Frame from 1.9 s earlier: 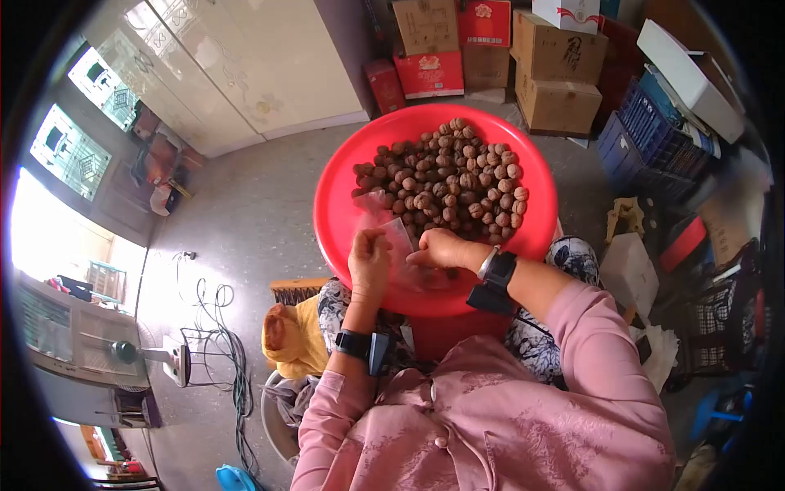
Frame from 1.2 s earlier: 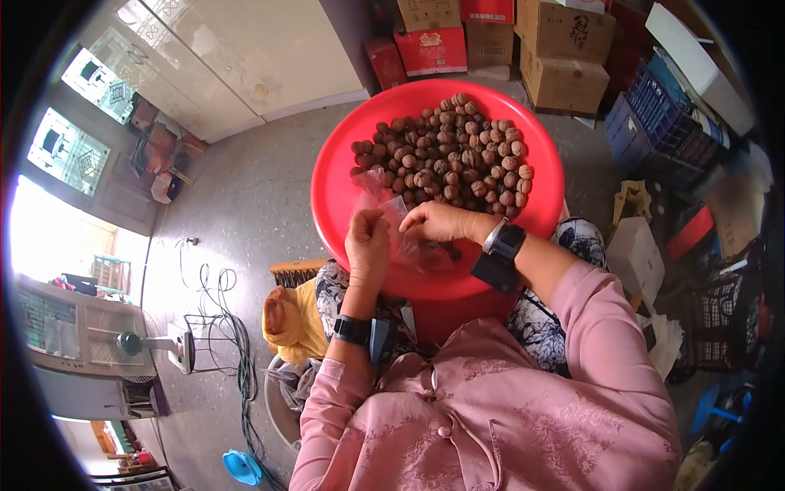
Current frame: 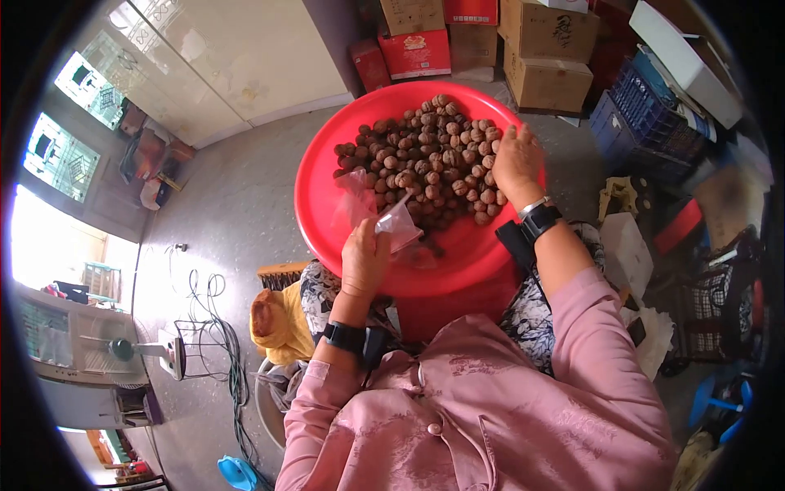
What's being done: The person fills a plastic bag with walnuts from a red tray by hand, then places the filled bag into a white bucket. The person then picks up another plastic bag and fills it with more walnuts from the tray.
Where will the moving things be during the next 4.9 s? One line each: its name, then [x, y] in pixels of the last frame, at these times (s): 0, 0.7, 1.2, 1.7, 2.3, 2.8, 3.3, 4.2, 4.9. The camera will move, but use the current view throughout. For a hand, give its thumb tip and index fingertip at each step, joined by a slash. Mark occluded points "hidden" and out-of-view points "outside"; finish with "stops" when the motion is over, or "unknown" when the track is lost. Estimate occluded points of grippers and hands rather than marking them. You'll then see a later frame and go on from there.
red round plastic tray: [421, 188] [411, 192] [405, 193] [402, 195] [400, 195] [401, 198] [405, 197] stops
small clear plastic bag: [397, 230] [389, 254] [378, 255] [398, 267] [354, 240] [393, 265] [367, 252] [370, 226] [387, 236]
left hand: [381, 231]/[377, 225] [371, 257]/[368, 254] [362, 256]/[360, 250] [387, 270]/[381, 266] [339, 240]/[338, 235] [381, 266]/[373, 271] [354, 252]/[350, 242] [352, 227]/[363, 211] [364, 228]/[351, 227]
right hand: [510, 143]/[517, 124] [523, 175]/[533, 166] [513, 174]/[529, 164] [513, 152]/[526, 149] [517, 191]/[536, 189] [513, 156]/[527, 155] [521, 185]/[539, 180] [403, 240]/[404, 236] [401, 233]/[407, 235]

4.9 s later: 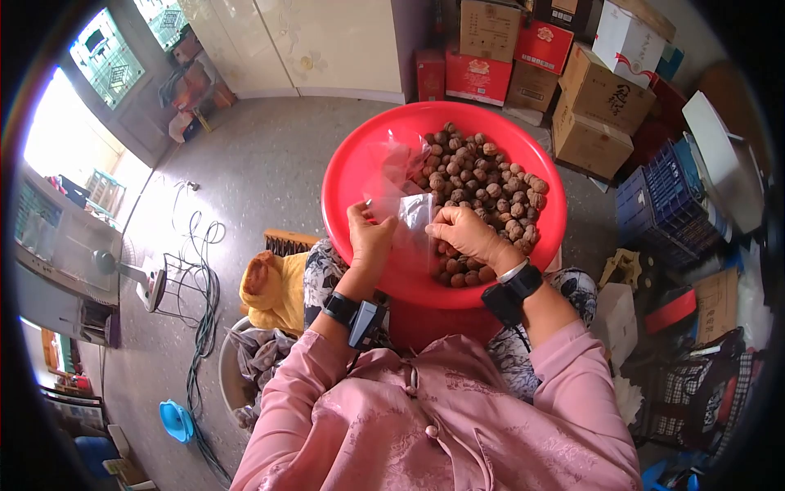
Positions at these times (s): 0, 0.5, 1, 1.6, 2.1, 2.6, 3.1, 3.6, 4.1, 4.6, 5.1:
small clear plastic bag: [413, 228] [423, 230] [421, 228] [419, 227] [413, 226] [410, 212] [415, 227] [410, 235] [411, 241] [407, 237] [411, 235]
left hand: [392, 214]/[380, 209] [416, 219]/[412, 225] [412, 222]/[413, 229] [408, 219]/[413, 229] [403, 219]/[406, 227] [416, 228]/[406, 229] [393, 222]/[395, 216] [392, 227]/[403, 207] [397, 229]/[410, 218] [388, 220]/[398, 211] [389, 218]/[398, 209]
right hand: [429, 229]/[434, 233] [427, 232]/[427, 232] [420, 228]/[426, 233] [422, 232]/[419, 233] [429, 220]/[431, 220] [413, 239]/[417, 216] [459, 217]/[464, 213] [516, 232]/[513, 230] [428, 237]/[425, 223] [418, 234]/[413, 216] [467, 214]/[469, 212]

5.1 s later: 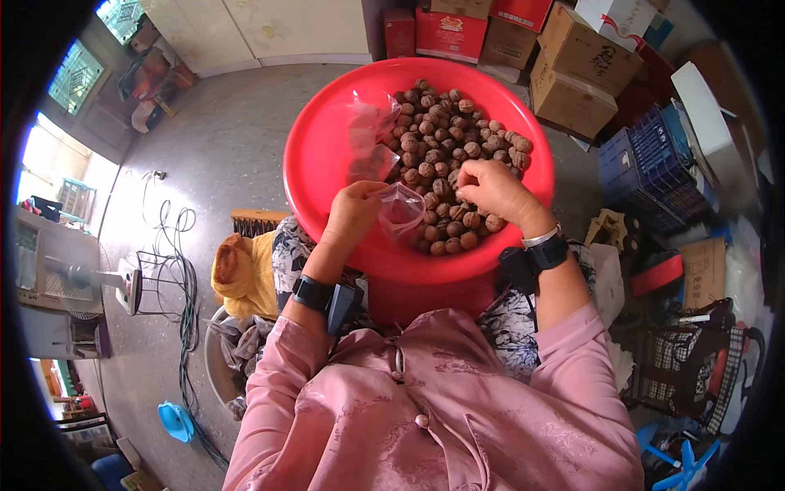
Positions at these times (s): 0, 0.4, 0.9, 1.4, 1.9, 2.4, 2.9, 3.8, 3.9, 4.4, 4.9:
brown walnut: hidden hidden hidden hidden hidden hidden hidden [464, 192] [462, 194] [414, 189] [424, 184]
right hand: [462, 189]/[464, 186] [494, 219]/[494, 206] [494, 212]/[492, 203] [470, 200]/[472, 195] [436, 176]/[442, 168] [481, 198]/[477, 192] [483, 195]/[480, 188] [471, 213]/[468, 202] [467, 204]/[465, 195] [415, 198]/[413, 189] [413, 172]/[416, 186]

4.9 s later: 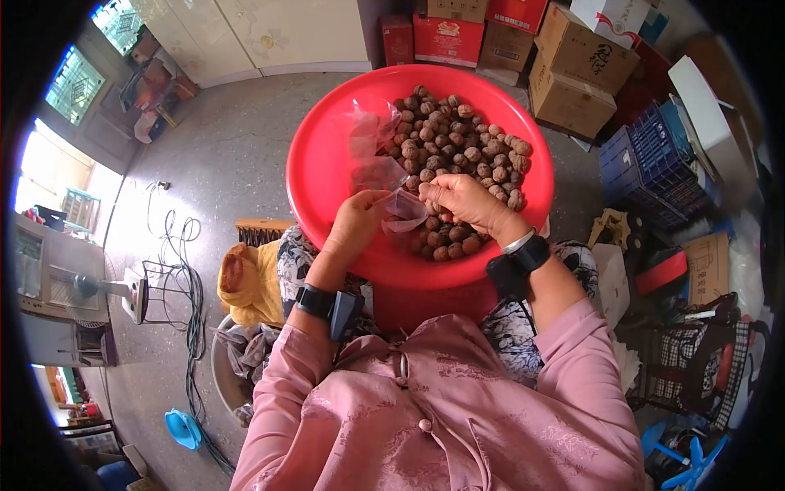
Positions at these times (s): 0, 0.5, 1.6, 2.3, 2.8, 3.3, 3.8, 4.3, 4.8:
brown walnut: [433, 200] [436, 197] [413, 200] hidden hidden hidden hidden hidden hidden
brown walnut: hidden hidden hidden hidden hidden hidden [459, 205] [451, 201] [414, 201]
right hand: [422, 189]/[426, 202] [432, 195]/[429, 190] [415, 200]/[420, 197] [455, 254]/[456, 240] [449, 253]/[446, 241] [445, 255]/[456, 244] [465, 213]/[455, 199] [454, 208]/[448, 199] [415, 200]/[420, 200]

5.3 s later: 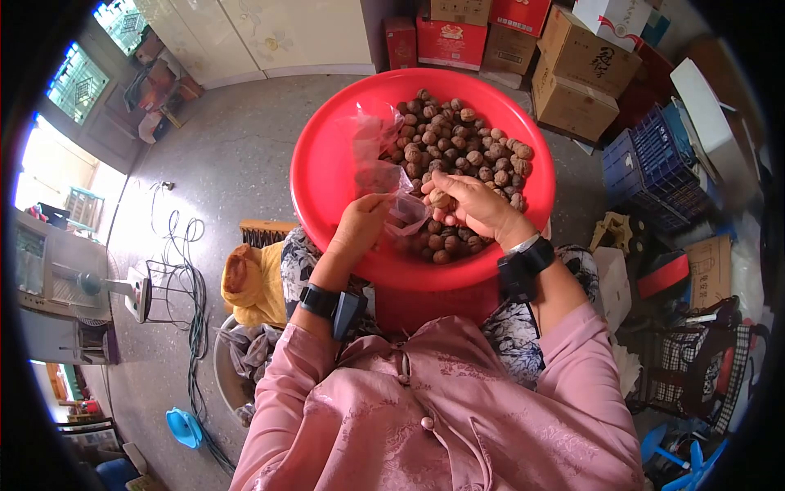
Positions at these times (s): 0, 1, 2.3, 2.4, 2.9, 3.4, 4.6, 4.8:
brown walnut: [440, 198] [418, 203] hidden hidden hidden hidden hidden hidden
right hand: [438, 175]/[429, 191] [419, 206]/[419, 199] [431, 252]/[430, 242] [437, 252]/[431, 234] [440, 253]/[433, 242] [439, 244]/[433, 235] [447, 184]/[446, 191] [453, 166]/[443, 182]

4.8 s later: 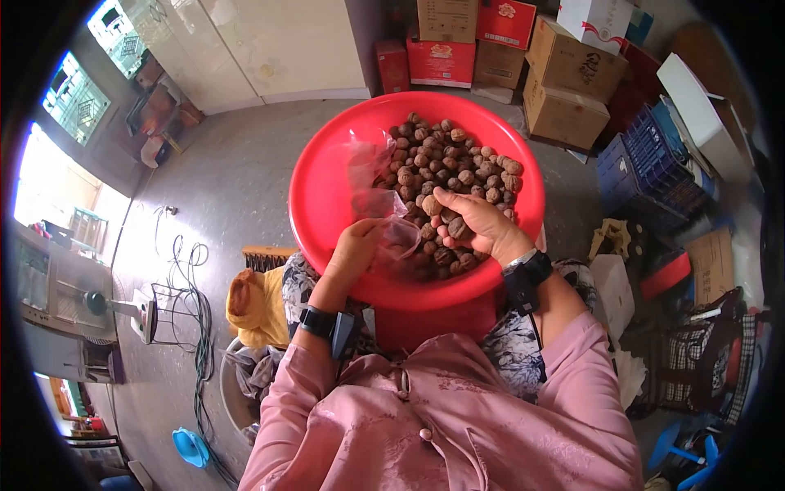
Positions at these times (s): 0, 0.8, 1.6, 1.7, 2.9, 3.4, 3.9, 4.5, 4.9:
light brown walnut: [433, 205] [403, 225] [417, 217] [418, 218] hidden hidden hidden hidden hidden
dark brown walnut: [459, 228] [438, 243] [444, 234] [444, 235] [435, 224] [429, 220] [423, 215] hidden hidden
right hand: [440, 190]/[433, 206] [409, 219]/[411, 225] [421, 208]/[416, 220] [421, 209]/[417, 219] [425, 191]/[420, 214] [429, 196]/[418, 211] [419, 212]/[423, 215] [416, 211]/[422, 212] [451, 234]/[447, 230]

